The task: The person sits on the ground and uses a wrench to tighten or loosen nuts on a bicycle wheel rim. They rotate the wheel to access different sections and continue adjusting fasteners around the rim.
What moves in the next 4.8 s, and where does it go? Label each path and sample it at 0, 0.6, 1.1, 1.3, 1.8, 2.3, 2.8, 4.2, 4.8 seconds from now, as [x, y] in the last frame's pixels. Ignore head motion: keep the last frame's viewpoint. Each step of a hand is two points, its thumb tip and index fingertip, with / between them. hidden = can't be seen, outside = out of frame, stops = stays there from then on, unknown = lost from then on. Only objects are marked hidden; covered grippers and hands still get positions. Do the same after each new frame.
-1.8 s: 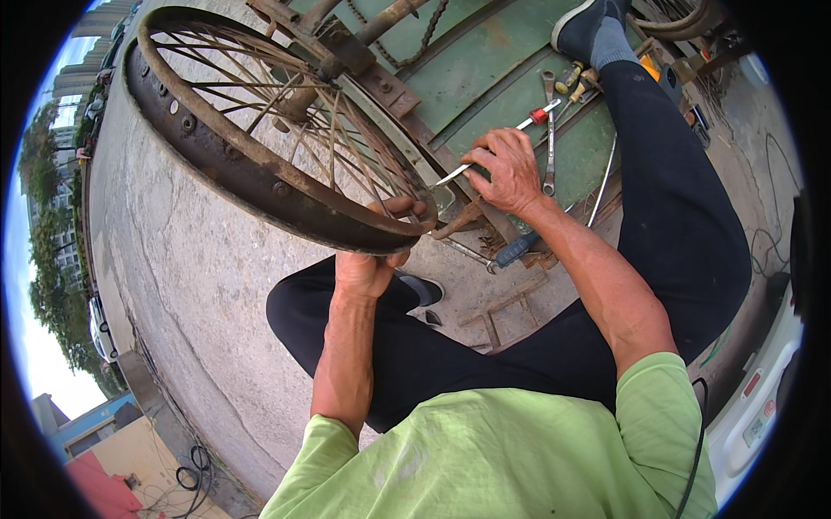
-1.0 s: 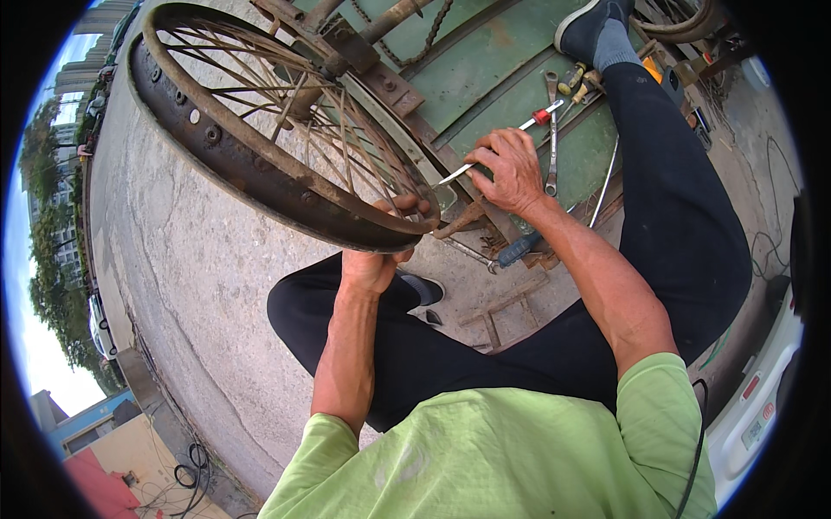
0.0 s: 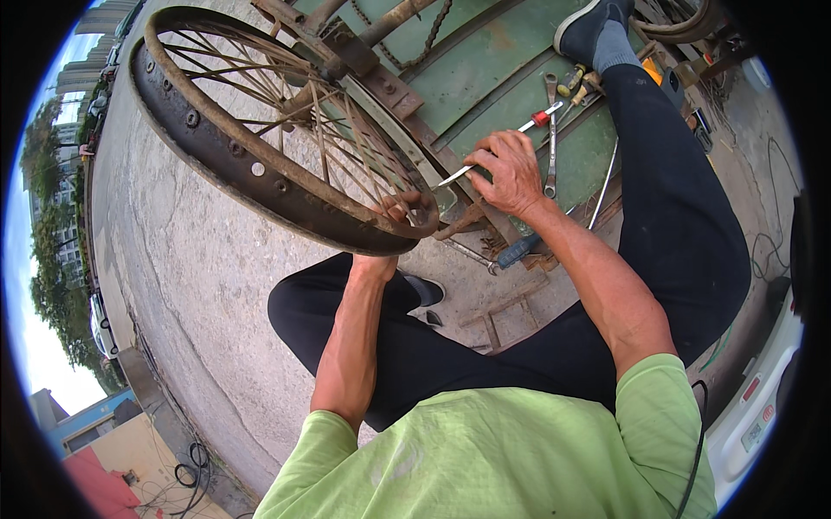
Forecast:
rusty spoked wheel rim without tire: [283, 127] [311, 126] [364, 79] [353, 72] [348, 71] [340, 85] stops
long flat screwdriver with red collar: [487, 154] [475, 162] [287, 308] stops
small round spoke wrench: [413, 214] [424, 211] [435, 208] [434, 213] [398, 204] [412, 197] [414, 189] [418, 194] [423, 194]
left hand: [398, 201]/[412, 195] [402, 213]/[418, 199] [424, 216]/[439, 198] [423, 215]/[439, 199] [395, 200]/[403, 193] [406, 197]/[410, 186] [411, 194]/[412, 175] [413, 181]/[420, 184] [423, 185]/[425, 190]

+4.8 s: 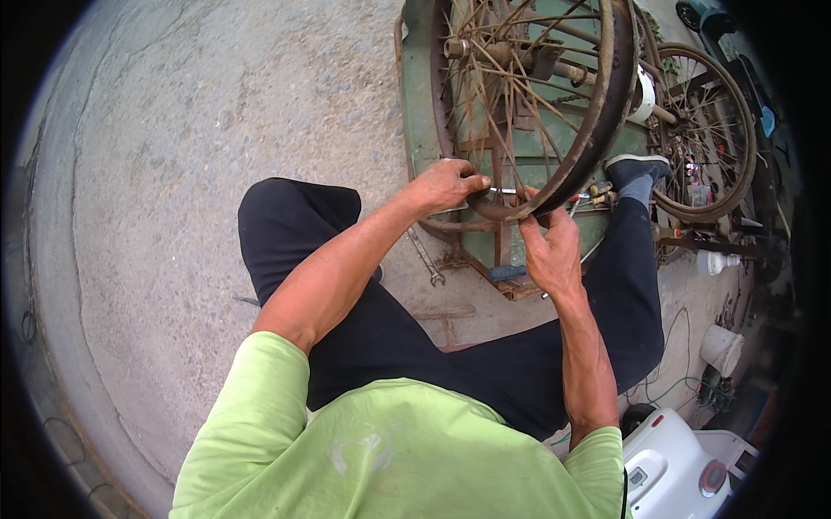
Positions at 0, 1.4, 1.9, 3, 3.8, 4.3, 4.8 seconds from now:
small round spoke wrench: [474, 186] [484, 185] [476, 181] [459, 163] [471, 185] [473, 182] [484, 185]
left hand: [489, 180]/[469, 183] [483, 178]/[463, 168] [478, 190]/[461, 180] [458, 166]/[461, 167] [467, 183]/[462, 179] [473, 184]/[472, 169] [497, 184]/[489, 182]
right hand: [521, 211]/[521, 194] [513, 214]/[511, 196] [513, 214]/[513, 194] [518, 212]/[514, 195] [518, 212]/[515, 196] [526, 211]/[520, 195] [538, 203]/[530, 191]

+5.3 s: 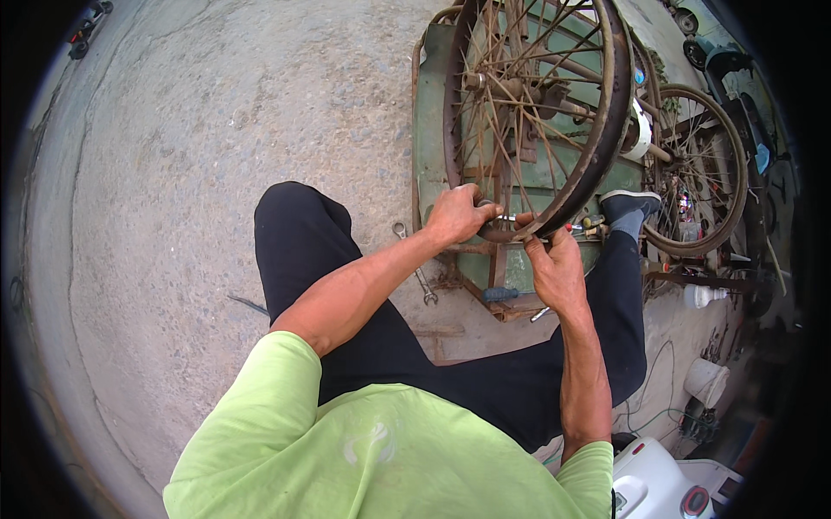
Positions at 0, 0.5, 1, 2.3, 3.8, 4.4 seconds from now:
left hand: [496, 211]/[471, 205] [481, 218]/[469, 208] [484, 214]/[494, 204] [487, 213]/[480, 208] [500, 210]/[489, 202] [480, 211]/[476, 199]

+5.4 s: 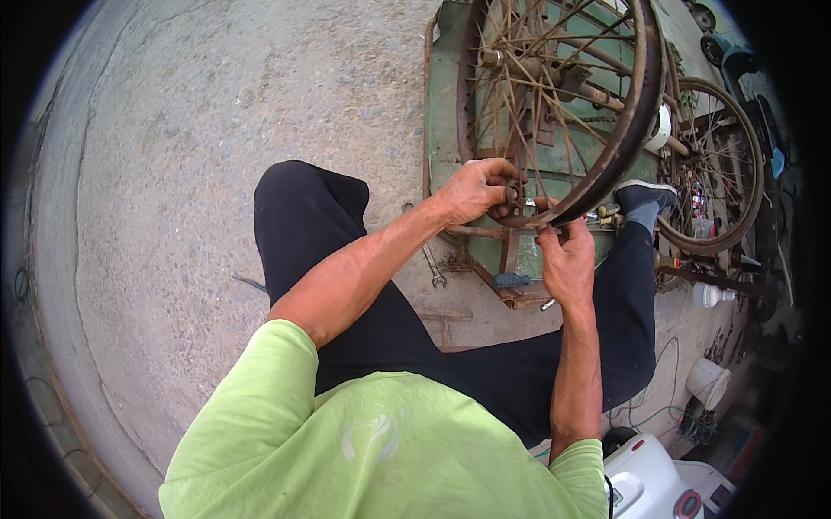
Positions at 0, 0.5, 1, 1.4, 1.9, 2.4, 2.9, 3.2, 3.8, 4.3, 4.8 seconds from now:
rusty spoked wheel rim without tire: [558, 88] [555, 84] [555, 82] [554, 84] [545, 60] [559, 55] [552, 62] [548, 66] [543, 68] stops
small round spoke wrench: [512, 192] [520, 195] [528, 196] [559, 176] [559, 171] [569, 165] [562, 174] [543, 189] [534, 190] [532, 193] [526, 188]
left hand: [517, 194]/[521, 183] [517, 196]/[521, 189] [530, 201]/[537, 184] [557, 169]/[574, 171] [551, 156]/[574, 156] [567, 139]/[588, 162] [562, 153]/[579, 171] [549, 185]/[527, 199] [545, 196]/[527, 209] [539, 202]/[519, 208] [529, 181]/[508, 209]
right hand: [540, 220]/[538, 206] [544, 220]/[541, 206] [559, 212]/[555, 197] [597, 179]/[591, 167] [599, 164]/[584, 152] [618, 149]/[608, 159] [601, 173]/[591, 169] [592, 176]/[574, 173] [555, 132]/[515, 145] [550, 133]/[516, 153] [528, 169]/[511, 178]

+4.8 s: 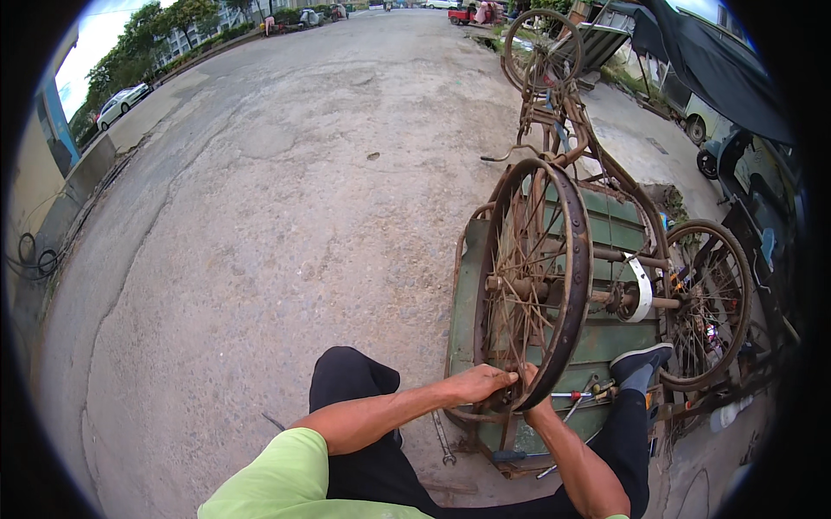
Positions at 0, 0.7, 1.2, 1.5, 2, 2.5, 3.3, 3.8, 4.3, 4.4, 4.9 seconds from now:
rusty spoked wheel rim without tire: [532, 285] [529, 286] [520, 285] [511, 286] [502, 285] [505, 288] [503, 292] [498, 292] [529, 319] [540, 318] [543, 304]
long flat screwdriver with red collar: [554, 396] [554, 396] [554, 396] [554, 396] [554, 396] [554, 396] [554, 396] [554, 396] [548, 393] [532, 404] [517, 424]
small round spoke wrench: [515, 380] [501, 389] hidden hidden hidden hidden [480, 381] [481, 384] hidden hidden hidden
left hand: [517, 375]/[502, 397] [506, 373]/[488, 393] [488, 385]/[476, 386] [483, 387]/[473, 382] [499, 388]/[476, 381] [504, 386]/[470, 390] [484, 373]/[466, 388] [482, 372]/[477, 385] [492, 366]/[475, 390] [495, 366]/[475, 392] [464, 394]/[452, 396]
right hand: [523, 365]/[511, 373] [503, 399]/[502, 396] [501, 393]/[501, 394] [498, 389]/[498, 391] [495, 385]/[494, 386] [495, 384]/[492, 387] [494, 384]/[489, 387] [496, 388]/[490, 387] [546, 401]/[549, 387] [546, 405]/[548, 392] [529, 430]/[524, 420]

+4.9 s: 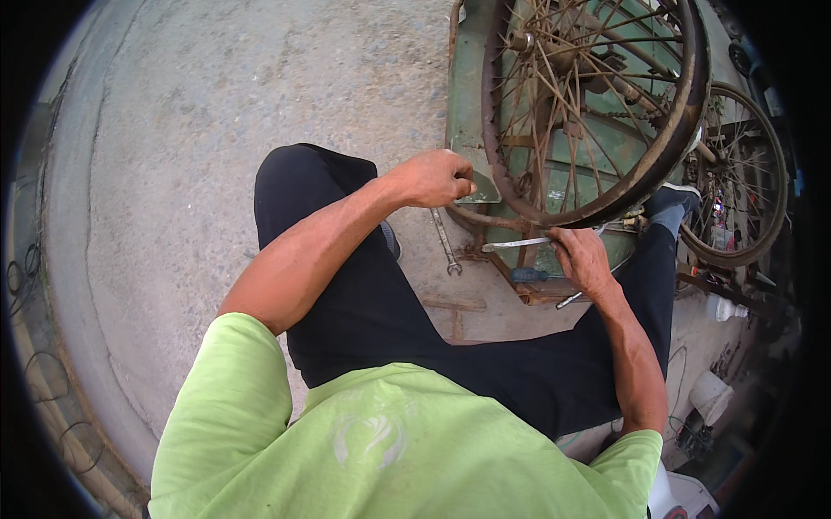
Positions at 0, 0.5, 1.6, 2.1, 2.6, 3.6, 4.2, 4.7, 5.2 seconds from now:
rusty spoked wheel rim without tire: [591, 84] [591, 84] [590, 83] [589, 84] [576, 76] [582, 63] [580, 62] [567, 62] [543, 50]
long flat screwdriver with red collar: [545, 239] [455, 178] [447, 167] [454, 159] [439, 214] [461, 190] [484, 182] [464, 189] [452, 250]
small round spoke wrench: hidden [471, 203] [524, 183] [524, 182] [520, 180] [540, 188] [539, 193] [512, 218] [481, 247]
left hand: [480, 190]/[462, 192] [469, 176]/[473, 182] [481, 174]/[463, 178] [491, 175]/[466, 171] [496, 215]/[459, 221] [498, 186]/[490, 182] [526, 190]/[516, 172] [502, 169]/[490, 162] [486, 255]/[479, 243]
right hand: [557, 248]/[553, 234] [477, 232]/[474, 222] [535, 182]/[526, 170] [537, 181]/[524, 171] [532, 178]/[522, 167] [538, 182]/[529, 175] [539, 186]/[527, 185] [532, 193]/[521, 191] [485, 272]/[480, 253]

